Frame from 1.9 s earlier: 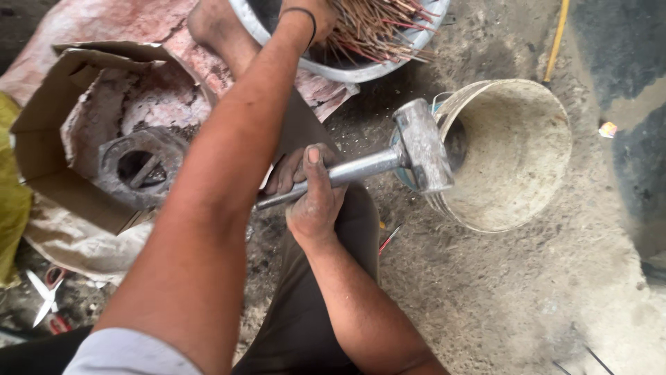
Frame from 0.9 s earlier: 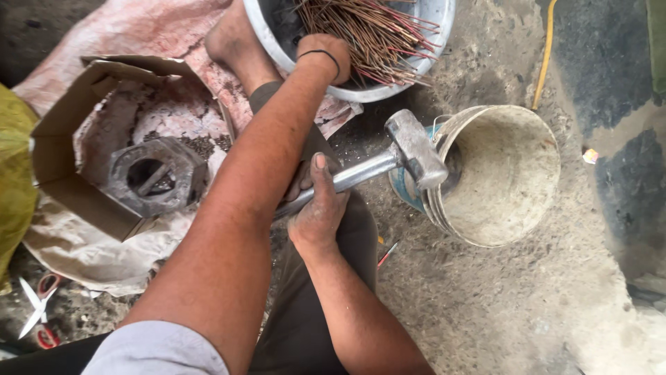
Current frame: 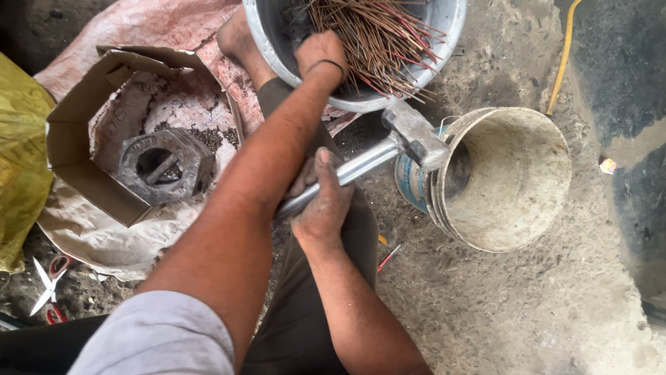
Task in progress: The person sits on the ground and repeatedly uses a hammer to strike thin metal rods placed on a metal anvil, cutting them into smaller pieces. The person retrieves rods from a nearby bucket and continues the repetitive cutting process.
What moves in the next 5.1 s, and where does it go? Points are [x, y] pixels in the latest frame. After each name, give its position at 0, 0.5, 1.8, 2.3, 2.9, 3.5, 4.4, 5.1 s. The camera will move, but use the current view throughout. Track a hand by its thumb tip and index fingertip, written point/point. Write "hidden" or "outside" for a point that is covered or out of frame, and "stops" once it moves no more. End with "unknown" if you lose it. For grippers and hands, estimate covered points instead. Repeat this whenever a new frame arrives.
steel sledge hammer: [381, 152] [381, 141] [304, 133] [199, 170] [179, 161] [182, 166] [171, 137] [189, 153]
left hand: [331, 46]/[333, 50] [348, 47]/[347, 45] [183, 222]/[184, 220] [196, 218]/[202, 212] [208, 211]/[214, 210] stops
right hand: [328, 156]/[319, 178] [326, 142]/[322, 163] [251, 163]/[262, 176] [183, 194]/[201, 206] [175, 165]/[180, 187] [168, 167]/[189, 194] [157, 167]/[173, 178] [169, 168]/[184, 174]

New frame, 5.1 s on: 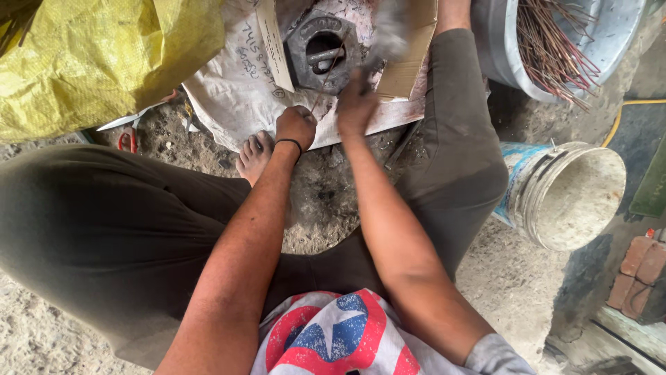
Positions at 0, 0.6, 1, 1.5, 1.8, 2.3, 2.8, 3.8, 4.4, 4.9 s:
steel sledge hammer: [375, 58] [375, 60] [402, 41] [469, 77] [503, 65] [499, 71] [503, 67] [531, 140] [540, 131] [445, 84]
thin copper-coloured rod: [324, 83] [326, 79] [320, 84] [321, 84] [309, 75] [355, 41] hidden hidden hidden hidden
left hand: [309, 117]/[313, 119] [310, 116]/[314, 119] [304, 117]/[307, 117] [301, 123]/[299, 122] [299, 115]/[296, 113] [306, 95]/[304, 91] outside [507, 42]/[504, 40] [306, 111]/[304, 109] [310, 101]/[311, 93]
right hand: [356, 62]/[343, 74] [357, 60]/[347, 88] [389, 51]/[369, 85] [456, 96]/[426, 122] [489, 87]/[450, 109] [489, 89]/[449, 109] [486, 89]/[449, 107] [514, 123]/[496, 132] [514, 116]/[491, 134] [415, 94]/[408, 107]

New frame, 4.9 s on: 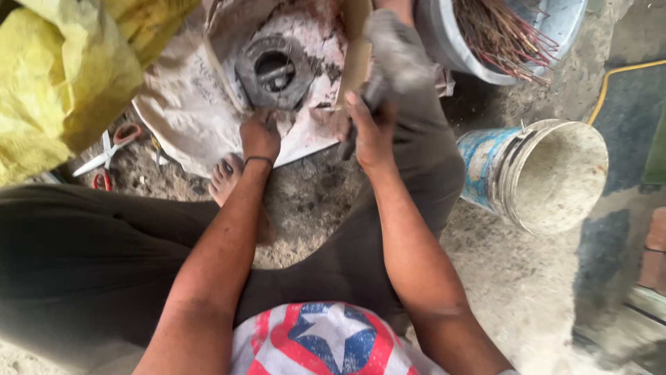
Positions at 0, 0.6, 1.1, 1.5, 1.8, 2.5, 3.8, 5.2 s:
steel sledge hammer: [379, 83] [324, 89] [307, 78] [360, 52] [305, 73] [415, 97] [455, 142] [471, 94]
left hand: [273, 118]/[273, 111] [285, 116]/[286, 114] [286, 118]/[288, 115] [287, 117]/[290, 113] [287, 115]/[287, 109] [294, 89]/[295, 80] [461, 41]/[467, 38] [268, 145]/[267, 145]
right hand: [351, 97]/[350, 110] [319, 107]/[311, 120] [292, 78]/[293, 107] [337, 77]/[321, 90] [297, 77]/[298, 102] [401, 108]/[381, 124] [425, 135]/[416, 137] [435, 101]/[418, 124]

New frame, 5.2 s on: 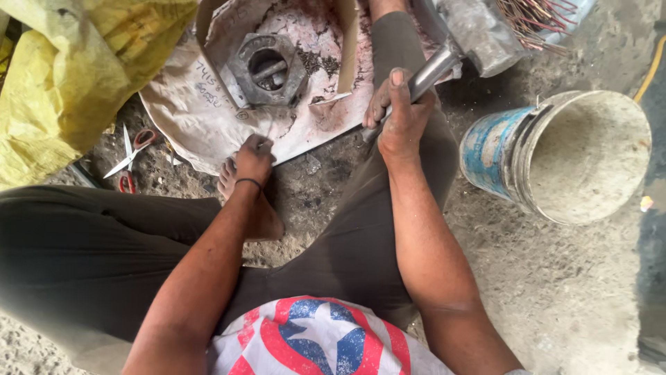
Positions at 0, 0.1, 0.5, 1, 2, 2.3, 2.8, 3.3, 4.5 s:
steel sledge hammer: [437, 65] [422, 63] [373, 59] [324, 55] [284, 68] [310, 40] [297, 58] [287, 70] [404, 48]
right hand: [398, 76]/[389, 103] [386, 75]/[378, 105] [345, 82]/[344, 111] [310, 84]/[309, 103] [271, 66]/[279, 92] [299, 55]/[293, 85] [288, 71]/[288, 102] [277, 78]/[283, 112] [397, 72]/[370, 100]

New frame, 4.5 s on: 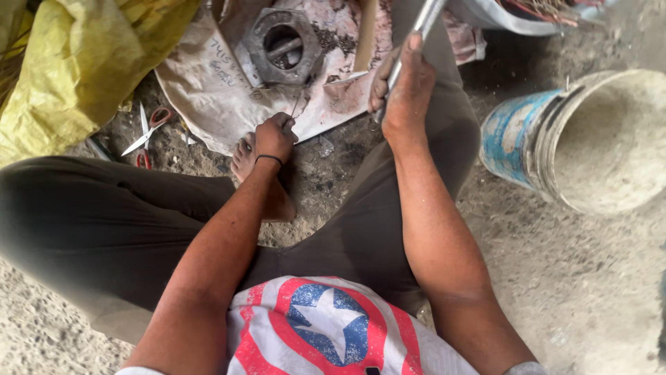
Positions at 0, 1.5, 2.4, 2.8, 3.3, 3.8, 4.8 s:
steel sledge hammer: [428, 17] [473, 68] [568, 74] [562, 59] [488, 31] [381, 23] [313, 46]
thin copper-coloured rod: hidden hidden hidden hidden [286, 73] [296, 75] [303, 74]
left hand: [292, 125]/[292, 125] outside outside [351, 50]/[354, 54] [278, 104]/[281, 104] [289, 108]/[292, 113] [296, 105]/[300, 114]
right hand: [419, 43]/[389, 75] [438, 67]/[418, 85] [524, 70]/[475, 85] [519, 58]/[475, 79] [439, 47]/[417, 78] [359, 60]/[347, 72] [298, 53]/[302, 75]

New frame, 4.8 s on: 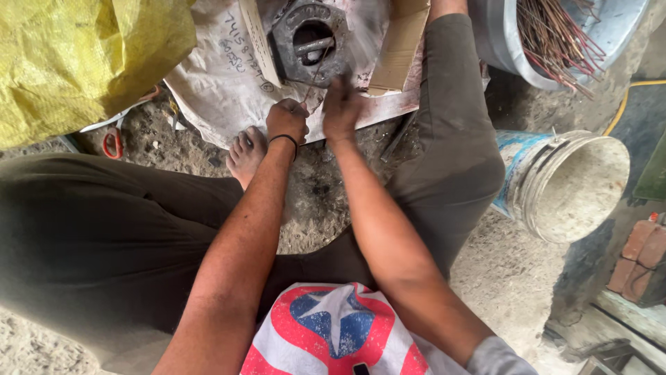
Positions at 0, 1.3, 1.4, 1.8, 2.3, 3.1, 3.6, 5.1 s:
steel sledge hammer: [355, 57] [370, 42] [393, 31] [510, 72] [548, 77] [579, 106] [518, 126] [505, 118]
thin copper-coloured rod: [317, 73] [318, 71] [315, 79] [314, 48] [335, 24] hidden hidden hidden
left hand: [304, 104]/[306, 114] [304, 104]/[305, 112] [305, 105]/[305, 111] [297, 97]/[299, 99] [302, 83]/[308, 92] outside [523, 20]/[513, 18] [303, 105]/[308, 104]
right hand: [342, 64]/[330, 82] [358, 62]/[342, 88] [374, 56]/[354, 80] [486, 98]/[438, 111] [521, 99]/[467, 106] [541, 109]/[495, 119] [530, 107]/[506, 118] [529, 90]/[491, 108]

